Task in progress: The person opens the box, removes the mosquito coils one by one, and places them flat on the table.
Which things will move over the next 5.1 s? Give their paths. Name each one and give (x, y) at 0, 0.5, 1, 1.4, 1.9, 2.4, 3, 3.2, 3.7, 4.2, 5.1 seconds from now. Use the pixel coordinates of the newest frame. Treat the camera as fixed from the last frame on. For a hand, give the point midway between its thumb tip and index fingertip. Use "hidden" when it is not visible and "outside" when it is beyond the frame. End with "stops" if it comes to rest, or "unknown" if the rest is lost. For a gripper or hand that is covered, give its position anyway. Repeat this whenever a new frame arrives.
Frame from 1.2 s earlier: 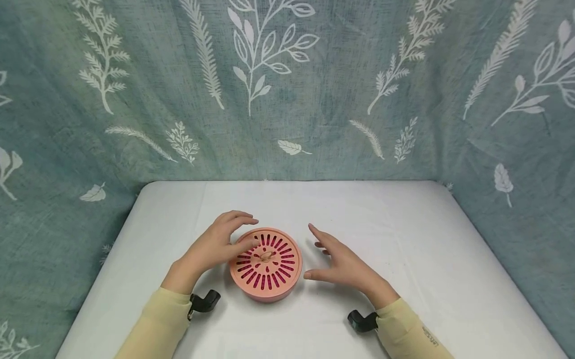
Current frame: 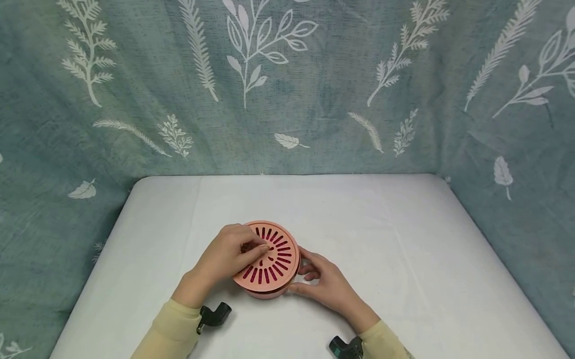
round pink slotted lid: (264, 256) (242, 238) (203, 234) (190, 243) (180, 247) stops
left hand: (275, 247) (250, 231) (214, 225) (202, 232) (192, 237) (193, 234) (221, 239) (231, 245) (242, 253) (247, 255) (249, 258)

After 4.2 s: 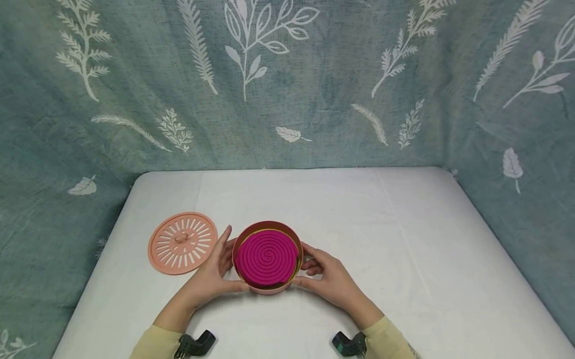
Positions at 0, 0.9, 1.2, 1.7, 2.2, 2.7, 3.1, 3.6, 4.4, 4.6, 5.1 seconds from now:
right hand: (302, 258) (299, 259) (300, 257) (303, 235) (275, 235) (272, 234) (272, 235) (271, 236) (269, 233) (270, 233) (274, 234)

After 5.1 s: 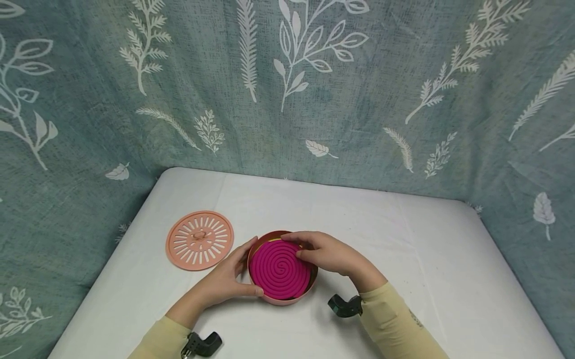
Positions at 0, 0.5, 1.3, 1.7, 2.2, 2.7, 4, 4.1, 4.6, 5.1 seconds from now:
magenta spiral mosquito coil: (281, 267) (282, 267) (285, 264) (289, 258) (300, 243) (308, 235) (328, 220) stops
right hand: (296, 243) (298, 244) (305, 241) (311, 237) (324, 226) (332, 222) (352, 213) stops

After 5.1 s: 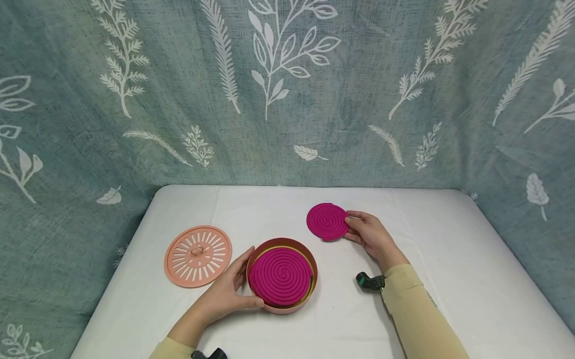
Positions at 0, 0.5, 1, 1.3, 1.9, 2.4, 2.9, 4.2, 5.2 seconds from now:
right hand: (351, 213) (352, 215) (359, 215) (358, 215) (356, 209) (359, 208) (361, 211) (323, 236) (301, 255)

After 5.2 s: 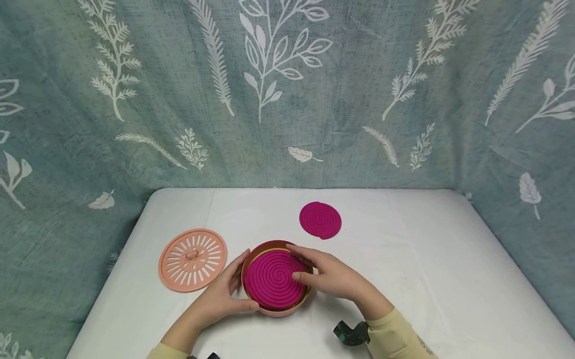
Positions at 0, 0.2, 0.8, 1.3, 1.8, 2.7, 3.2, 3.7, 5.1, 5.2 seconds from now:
magenta spiral mosquito coil: (275, 279) (275, 279) (276, 279) (275, 280) (275, 279) (276, 279) (276, 277) (277, 278) (288, 268) (291, 265)
right hand: (296, 257) (294, 261) (294, 257) (295, 255) (296, 252) (300, 249) (302, 255) (301, 257) (313, 250) (315, 249)

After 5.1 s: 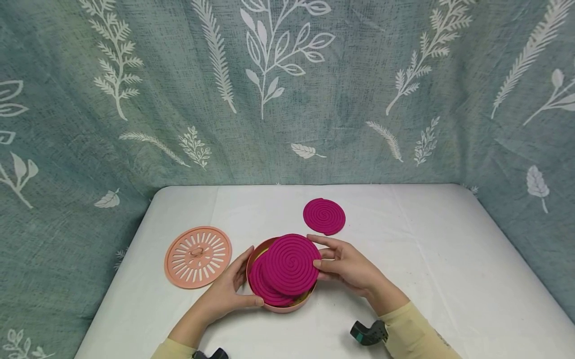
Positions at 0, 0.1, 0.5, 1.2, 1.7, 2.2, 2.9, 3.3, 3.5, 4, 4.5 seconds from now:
magenta spiral mosquito coil: (292, 264) (295, 262) (305, 255) (323, 243) (335, 237) (344, 231) (356, 221) (362, 218) (365, 217) (370, 214) (370, 212)
right hand: (317, 247) (319, 246) (331, 241) (348, 233) (360, 230) (367, 226) (379, 217) (385, 215) (387, 213) (392, 211) (391, 210)

